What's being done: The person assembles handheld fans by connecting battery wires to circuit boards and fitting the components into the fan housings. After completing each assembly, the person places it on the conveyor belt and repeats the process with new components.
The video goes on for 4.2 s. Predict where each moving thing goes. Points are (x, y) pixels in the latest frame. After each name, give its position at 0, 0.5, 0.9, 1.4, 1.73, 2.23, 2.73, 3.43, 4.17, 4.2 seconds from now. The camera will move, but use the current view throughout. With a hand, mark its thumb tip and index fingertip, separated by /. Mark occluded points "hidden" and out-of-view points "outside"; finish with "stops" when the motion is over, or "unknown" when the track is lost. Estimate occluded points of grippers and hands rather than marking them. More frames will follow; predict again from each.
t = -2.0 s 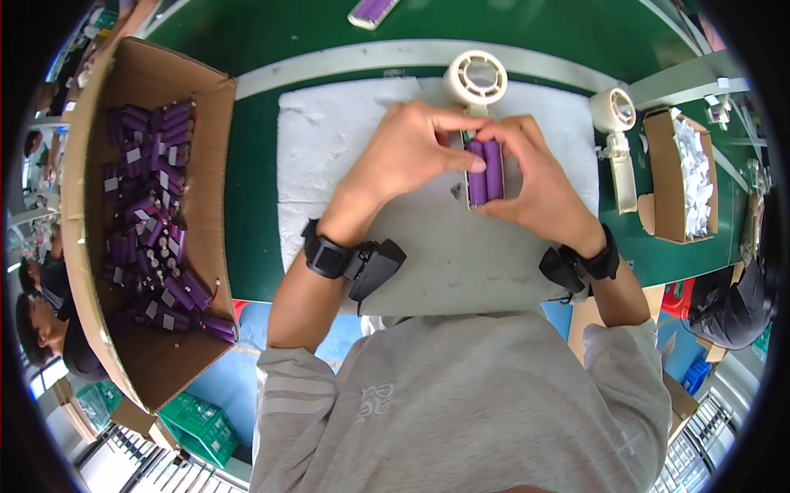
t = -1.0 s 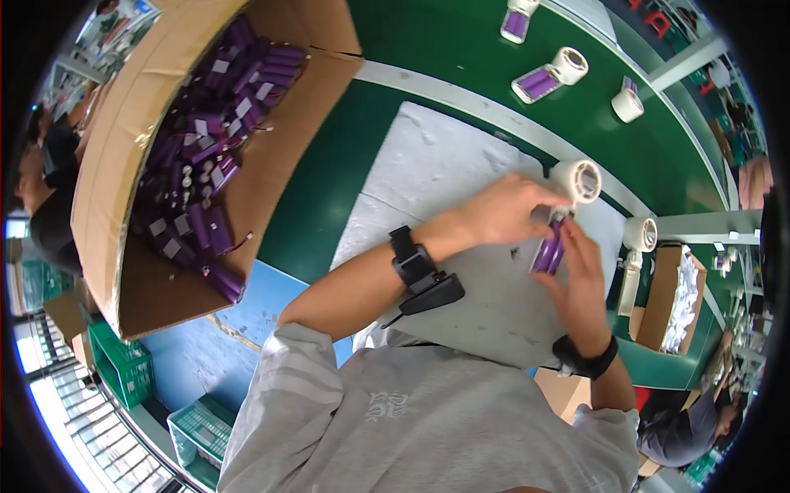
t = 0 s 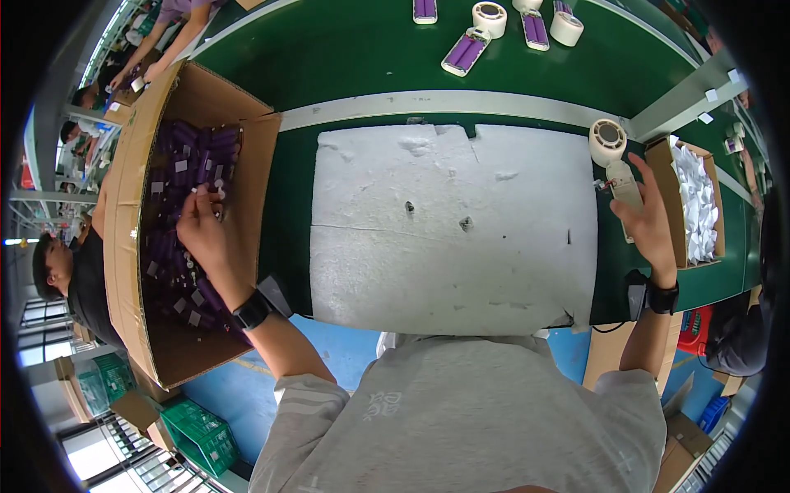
white handheld fan housing: (617, 173) (505, 178) (509, 177) (513, 170) (511, 174) (509, 176) (508, 176) (508, 180) stops
purple battery pack: (212, 203) (508, 144) (558, 178) (523, 204) (526, 207) (519, 212) (539, 200) (549, 207) (541, 204) (542, 204)
small green circuit board: (601, 186) (478, 178) (486, 178) (480, 186) (486, 187) (484, 193) (481, 189) hidden hidden hidden
left hand: (203, 186)/(211, 185) (457, 119)/(470, 133) (508, 162)/(504, 149) (486, 199)/(492, 188) (486, 203)/(493, 187) (482, 209)/(496, 199) (496, 203)/(497, 194) (497, 192)/(494, 199) (499, 200)/(495, 195) (499, 200)/(495, 196)
right hand: (616, 198)/(628, 158) (520, 206)/(520, 160) (527, 175)/(532, 164) (506, 201)/(510, 191) (504, 207)/(509, 196) (503, 213)/(503, 198) (511, 203)/(512, 177) (513, 201)/(516, 186) (509, 203)/(510, 196) (510, 200)/(510, 194)

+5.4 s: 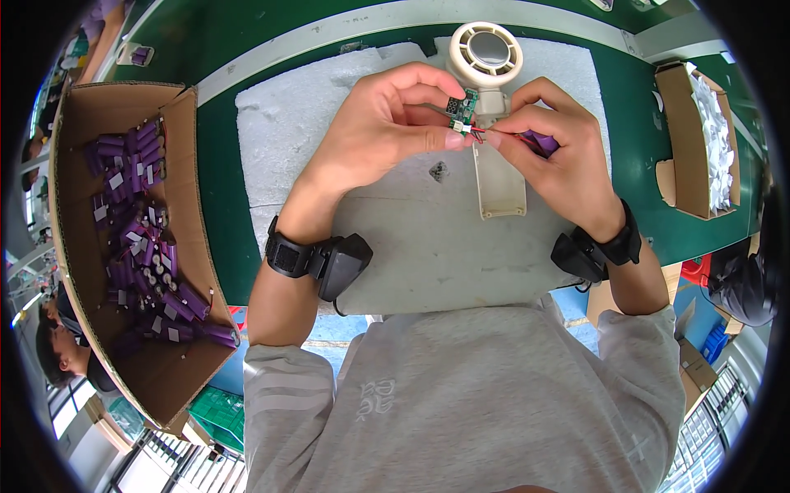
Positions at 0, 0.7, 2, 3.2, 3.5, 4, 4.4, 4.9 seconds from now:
white handheld fan housing: (494, 113) (492, 114) (493, 113) (496, 116) (495, 116) (496, 115) (487, 115) (457, 95)
purple battery pack: (539, 143) (543, 144) (537, 136) (548, 139) (547, 139) (551, 130) (549, 161) (516, 118)
small green circuit board: (463, 110) (481, 110) (496, 116) (492, 127) (490, 126) (494, 129) (485, 123) (457, 102)
left hand: (461, 142)/(467, 102) (462, 134)/(486, 92) (468, 136)/(477, 112) (471, 140)/(490, 107) (475, 138)/(490, 107) (468, 132)/(500, 113) (467, 130)/(498, 107) (444, 123)/(462, 98)
right hand: (495, 138)/(501, 132) (493, 136)/(499, 126) (493, 133)/(498, 95) (511, 131)/(514, 115) (511, 129)/(512, 111) (514, 123)/(521, 111) (514, 151)/(512, 139) (536, 120)/(543, 113)

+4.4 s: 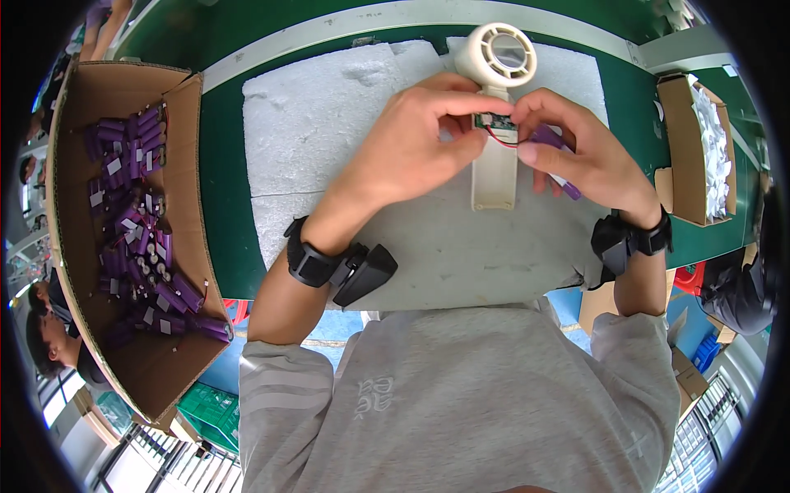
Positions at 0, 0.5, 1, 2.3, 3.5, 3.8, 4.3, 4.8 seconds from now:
white handheld fan housing: (496, 113) (468, 89) (468, 88) (454, 92) (467, 88) stops
purple battery pack: (555, 160) (523, 118) (526, 120) (526, 116) (534, 168) (505, 167) (479, 153) (476, 145)
small green circuit board: (494, 121) (467, 99) (468, 100) (467, 97) (484, 107) stops
white adhesive backing paper: hidden (537, 111) (534, 111) outside outside stops
left hand: (476, 127)/(508, 106) (453, 119)/(472, 95) (457, 118)/(474, 95) (460, 116)/(481, 90) (469, 119)/(486, 93) (467, 118)/(483, 90) (466, 115)/(486, 90) (463, 112)/(485, 93)
right hand: (521, 149)/(520, 138) (543, 121)/(550, 114) (544, 129)/(546, 122) (607, 37)/(609, 37) (552, 221)/(507, 121) (523, 215)/(497, 129) (495, 192)/(479, 125) (496, 189)/(493, 147)

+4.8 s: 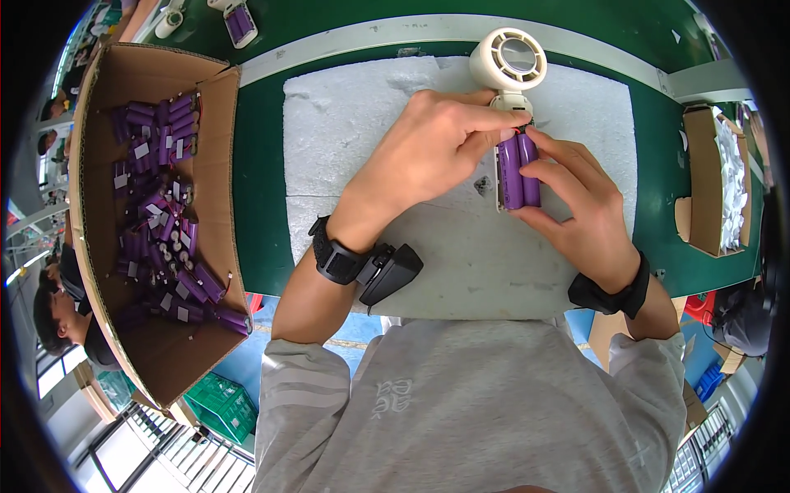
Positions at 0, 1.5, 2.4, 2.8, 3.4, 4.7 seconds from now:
purple battery pack: (518, 170) (652, 4) stops
purple battery pack: hidden hidden (189, 101) (567, 162) (553, 161) (568, 140)
purple battery pack: hidden hidden (258, 65) (251, 61) (225, 81) hidden
white handheld fan housing: (170, 17) (170, 17) (170, 17) (170, 17) (170, 17) outside
left hand: (502, 132)/(523, 115) (200, 86)/(176, 87) (176, 92)/(195, 75) (500, 106)/(486, 18) (235, 88)/(227, 71) outside
right hand: (525, 208)/(527, 168) (560, 112)/(559, 89) (565, 108)/(563, 98) (547, 138)/(526, 133) (527, 149)/(516, 141) (541, 137)/(543, 115)

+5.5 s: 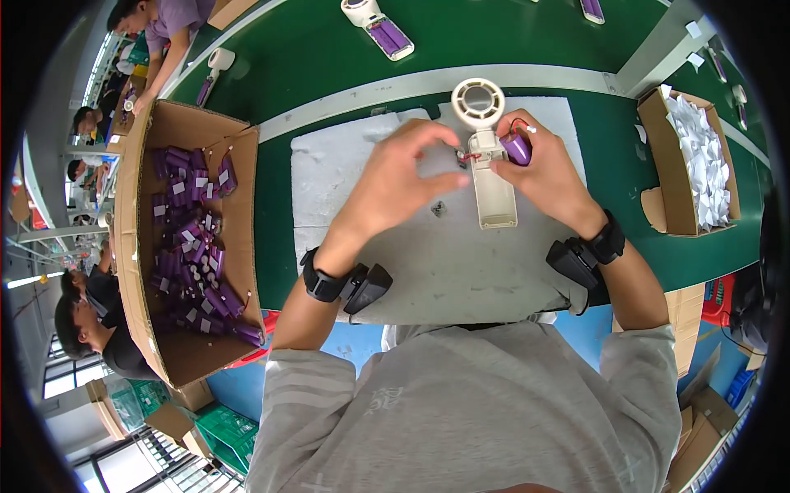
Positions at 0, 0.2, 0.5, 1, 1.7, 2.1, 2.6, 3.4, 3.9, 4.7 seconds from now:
purple battery pack: (516, 148) (517, 155) (519, 168) (508, 180) (537, 159) (522, 178) (523, 201) (531, 173) (531, 174) (526, 170)
white handheld fan housing: (486, 148) (481, 146) (461, 142) (447, 152) (445, 161) (443, 159) (452, 164) stops
small green circuit board: (462, 158) (463, 154) (469, 164) (466, 167) (465, 161) (464, 160) (465, 164) (466, 160) (469, 153) (487, 154)
left hand: (461, 162)/(450, 122) (467, 170)/(475, 148) (467, 172)/(477, 158) (465, 176)/(477, 160) (473, 177)/(472, 167) (473, 180)/(475, 168) (486, 180)/(484, 169) (470, 185)/(483, 151) (468, 177)/(473, 144) (468, 170)/(480, 141)
right hand: (497, 165)/(502, 139) (499, 160)/(503, 136) (494, 172)/(495, 151) (492, 179)/(482, 148) (504, 154)/(508, 141) (505, 149)/(512, 176) (493, 198)/(501, 193) (493, 180)/(490, 171) (494, 176)/(496, 173) (493, 165)/(493, 141)

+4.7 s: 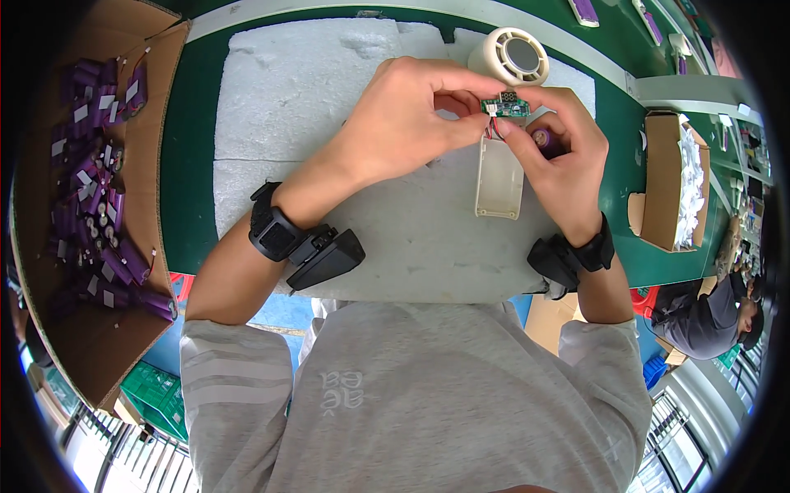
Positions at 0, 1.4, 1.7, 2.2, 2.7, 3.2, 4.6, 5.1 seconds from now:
purple battery pack: (547, 141) (565, 140) (565, 140) (563, 143) (554, 143) (535, 155) (524, 123) (525, 122)
white handheld fan housing: (505, 120) (512, 119) (514, 118) (512, 120) (505, 119) (480, 98) (475, 87) (477, 88)
small green circuit board: (505, 107) (508, 127) (509, 127) (505, 125) (500, 134) (480, 97) (476, 91) (477, 89)
left hand: (478, 119)/(501, 90) (490, 141)/(506, 113) (491, 137)/(509, 115) (486, 131)/(503, 113) (472, 127)/(506, 118) (466, 113)/(497, 93) (458, 104)/(484, 82) (460, 102)/(484, 80)
right hand: (505, 121)/(518, 95) (524, 135)/(527, 118) (525, 136)/(527, 116) (523, 133)/(524, 111) (515, 129)/(525, 113) (521, 170)/(511, 110) (541, 130)/(544, 124) (542, 134)/(546, 127)

